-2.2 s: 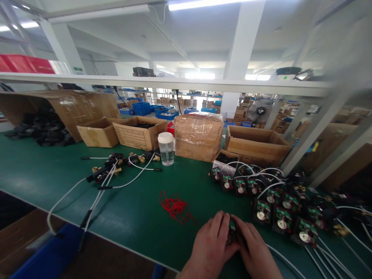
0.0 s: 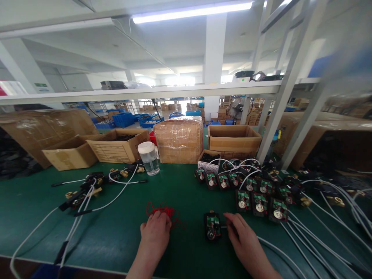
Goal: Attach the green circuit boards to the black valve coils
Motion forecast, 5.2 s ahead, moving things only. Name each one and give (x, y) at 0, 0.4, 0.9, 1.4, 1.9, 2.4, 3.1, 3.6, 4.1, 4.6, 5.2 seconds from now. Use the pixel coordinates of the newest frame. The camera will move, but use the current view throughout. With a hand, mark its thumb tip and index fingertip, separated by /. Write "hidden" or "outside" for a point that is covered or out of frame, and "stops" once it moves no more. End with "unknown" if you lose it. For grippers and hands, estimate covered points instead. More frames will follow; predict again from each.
thin red wire: hidden (177, 217) (210, 218) (216, 220) hidden hidden hidden hidden hidden (219, 229) (215, 230)
left hand: (165, 223)/(169, 227) (175, 212)/(175, 218) (206, 219)/(201, 221) (211, 216)/(207, 216) (211, 221)/(211, 219) (212, 216)/(215, 225) (214, 198)/(217, 214) (216, 202)/(222, 227) (210, 195)/(213, 213) (215, 234)/(215, 235) (209, 235)/(210, 238)
right hand: (230, 226)/(222, 217) (232, 224)/(223, 216) (224, 221)/(216, 216) (217, 225)/(214, 218) (217, 222)/(211, 215) (219, 224)/(213, 218) (220, 230)/(214, 224) (222, 229)/(221, 233) (219, 209)/(217, 210) (226, 227)/(225, 228) (220, 228)/(219, 231)

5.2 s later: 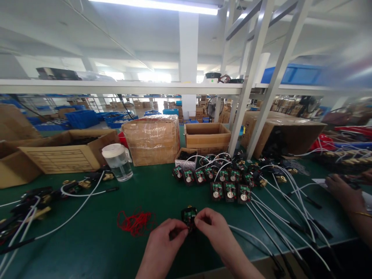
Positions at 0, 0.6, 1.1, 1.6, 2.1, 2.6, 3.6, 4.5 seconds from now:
thin red wire: (191, 225) (190, 220) (188, 216) (188, 215) (189, 214) (188, 214) (188, 210) hidden
left hand: (186, 231)/(188, 233) (184, 219)/(186, 221) (182, 215)/(183, 216) (180, 214)/(183, 218) (181, 212)/(183, 215) (181, 214)/(180, 215) (184, 210)/(185, 215) (180, 218)/(184, 210)
right hand: (196, 221)/(196, 224) (195, 215)/(195, 219) (196, 212)/(194, 216) (197, 211)/(194, 214) (197, 211)/(194, 214) (196, 211)/(194, 213) (193, 210)/(192, 212) (196, 210)/(193, 210)

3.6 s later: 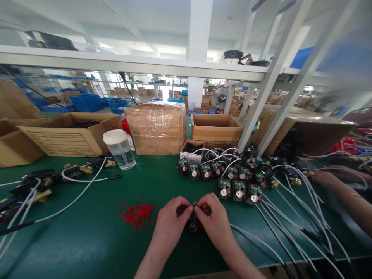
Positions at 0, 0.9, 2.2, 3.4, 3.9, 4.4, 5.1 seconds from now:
small black plastic piece: hidden hidden hidden hidden hidden (206, 190) (211, 220)
left hand: (190, 207)/(191, 212) (186, 215)/(189, 206) (188, 232)/(188, 207) unknown
right hand: (199, 207)/(199, 210) (203, 208)/(199, 207) (203, 232)/(198, 206) (183, 146)/(185, 142) (184, 144)/(187, 140) (207, 191)/(203, 185) (214, 225)/(212, 218)

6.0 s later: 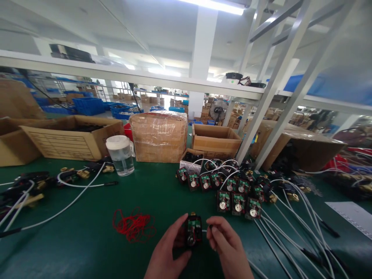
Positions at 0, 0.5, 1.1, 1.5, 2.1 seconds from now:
small black plastic piece: (210, 228) (200, 230) (197, 232) (197, 231) hidden
left hand: (183, 255)/(186, 216) (183, 256)/(187, 217) (188, 246)/(189, 217) (189, 245)/(192, 216) (187, 242)/(190, 215)
right hand: (212, 226)/(206, 223) (208, 232)/(205, 228) (201, 237)/(200, 239) (200, 235)/(200, 234) (202, 235)/(202, 235)

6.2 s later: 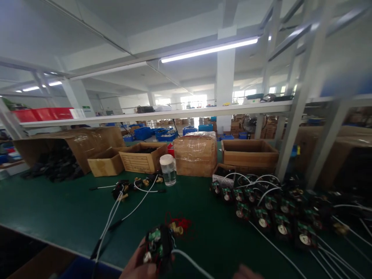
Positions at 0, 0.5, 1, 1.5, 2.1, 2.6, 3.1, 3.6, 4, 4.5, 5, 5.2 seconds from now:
black valve coil with green circuit board and white cable: hidden (218, 246) (221, 245) (226, 247) (225, 248) (225, 248) (223, 249) (224, 252) (224, 254) (224, 254) (225, 254) (221, 244)
thin red wire: hidden hidden hidden hidden hidden hidden hidden (192, 236) (194, 222) (196, 215) (250, 250) (252, 265)

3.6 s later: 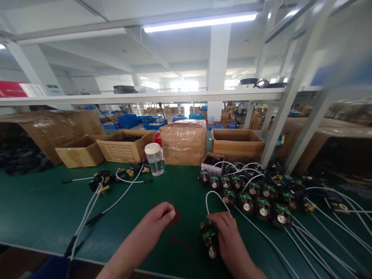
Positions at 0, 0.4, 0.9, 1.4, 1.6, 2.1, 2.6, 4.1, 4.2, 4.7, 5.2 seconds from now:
black valve coil with green circuit board and white cable: (210, 239) (210, 242) (210, 242) (211, 241) (207, 232) (208, 231) (208, 231) (212, 230) (211, 230) (208, 229) (207, 229)
thin red wire: (177, 229) (180, 214) (183, 206) (235, 237) (236, 252) (219, 244) (216, 246) (206, 227) (206, 227) (204, 222) (204, 222)
left hand: (175, 211)/(173, 221) (182, 204)/(180, 212) (169, 203)/(187, 207) (207, 255)/(207, 223) (201, 250)/(208, 217) (197, 222)/(213, 231) (212, 257)/(214, 252) (204, 231)/(203, 231) (203, 230)/(201, 226) (200, 223)/(200, 222) (199, 222)/(201, 223)
right hand: (221, 231)/(206, 220) (184, 212)/(183, 210) (185, 211)/(186, 211) (236, 223)/(240, 230) (237, 237)/(242, 243) (219, 243)/(222, 244) (219, 246)/(220, 245) (211, 222)/(208, 223) (211, 221)/(208, 222) (210, 222)/(206, 218) (210, 221)/(207, 218)

